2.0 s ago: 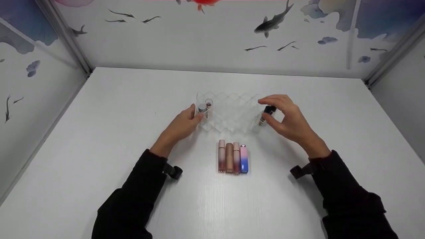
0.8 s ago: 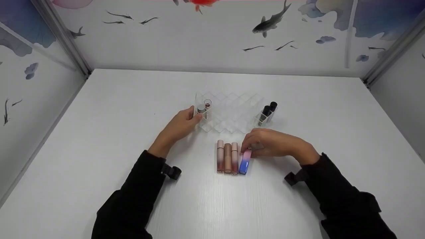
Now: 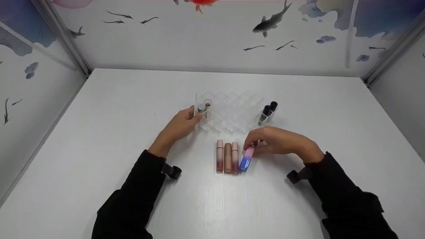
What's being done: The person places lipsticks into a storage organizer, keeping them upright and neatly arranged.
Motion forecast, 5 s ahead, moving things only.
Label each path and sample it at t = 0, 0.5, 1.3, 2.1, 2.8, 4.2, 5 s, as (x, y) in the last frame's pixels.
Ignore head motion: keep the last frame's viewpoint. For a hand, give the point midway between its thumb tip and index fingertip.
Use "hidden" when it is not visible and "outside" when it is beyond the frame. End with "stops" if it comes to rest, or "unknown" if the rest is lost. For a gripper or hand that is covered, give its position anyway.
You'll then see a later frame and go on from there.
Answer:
blue and pink gradient lipstick: (247, 158) (242, 147) (241, 123) (241, 125) (241, 125) (238, 123) (240, 131)
right hand: (252, 154) (249, 146) (250, 129) stops

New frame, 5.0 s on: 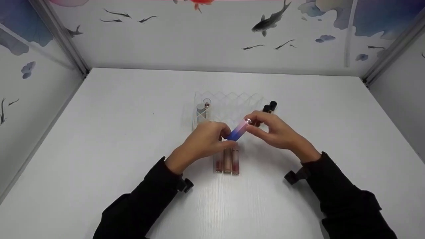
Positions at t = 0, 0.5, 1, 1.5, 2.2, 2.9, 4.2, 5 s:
blue and pink gradient lipstick: (239, 131) (242, 132) (242, 136) (242, 136) (242, 136) (244, 130) (250, 118) (264, 101)
left hand: (236, 142) (240, 146) (241, 151) (242, 152) (242, 153) (235, 121) (199, 109) (200, 109)
right hand: (247, 129) (247, 130) (246, 133) (246, 132) (246, 132) (250, 126) (257, 116) (271, 100)

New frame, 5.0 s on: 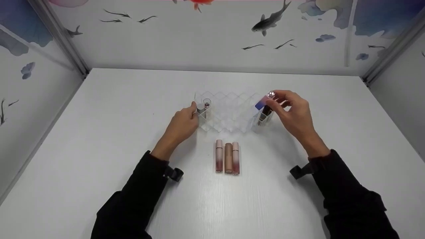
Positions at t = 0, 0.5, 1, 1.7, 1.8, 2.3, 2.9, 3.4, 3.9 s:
blue and pink gradient lipstick: (264, 101) (261, 105) (258, 108) stops
right hand: (271, 100) (266, 104) (263, 106) (263, 110) (262, 110) (261, 112) (269, 105) (268, 116) (268, 117)

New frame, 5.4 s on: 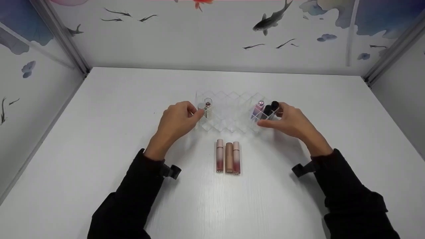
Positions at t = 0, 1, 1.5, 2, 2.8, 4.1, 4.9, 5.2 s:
pale pink and red gradient lip gloss: (220, 155) (220, 155) (220, 156) (210, 161) (219, 149) (224, 110) stops
left hand: (203, 115) (221, 144) (219, 144) (214, 146) (218, 138) (216, 103) stops
right hand: (270, 115) (270, 115) (270, 114) (269, 114) (270, 114) (270, 114) (272, 100) (259, 110)

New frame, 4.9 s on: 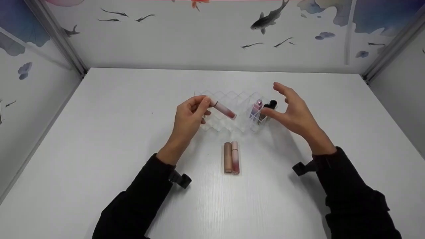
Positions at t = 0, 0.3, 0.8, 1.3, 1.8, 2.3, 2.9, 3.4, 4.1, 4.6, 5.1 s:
pale pink and red gradient lip gloss: (222, 109) (225, 110) (233, 115) (233, 122) (234, 128) (235, 133) (236, 137) (236, 137) (236, 135) (234, 133) (233, 132)
left hand: (214, 102) (217, 103) (226, 107) (229, 110) (233, 114) (238, 120) (241, 122) (242, 123) (241, 122) (239, 121) (238, 120)
right hand: (270, 99) (258, 109) (247, 127) (245, 138) (243, 146) (242, 153) (242, 156) (243, 157) (245, 143) (266, 107) (268, 112)

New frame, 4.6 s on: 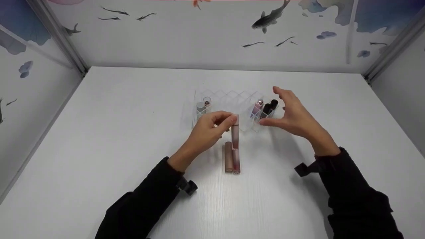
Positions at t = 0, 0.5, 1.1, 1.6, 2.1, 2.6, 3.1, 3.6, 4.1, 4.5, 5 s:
pale pink and red gradient lip gloss: (235, 132) (234, 131) (232, 128) (223, 113) (213, 101) (211, 99) (213, 101) (213, 108) (213, 111) stops
left hand: (240, 120) (239, 119) (236, 117) (225, 104) (215, 97) (214, 96) (217, 98) (216, 104) stops

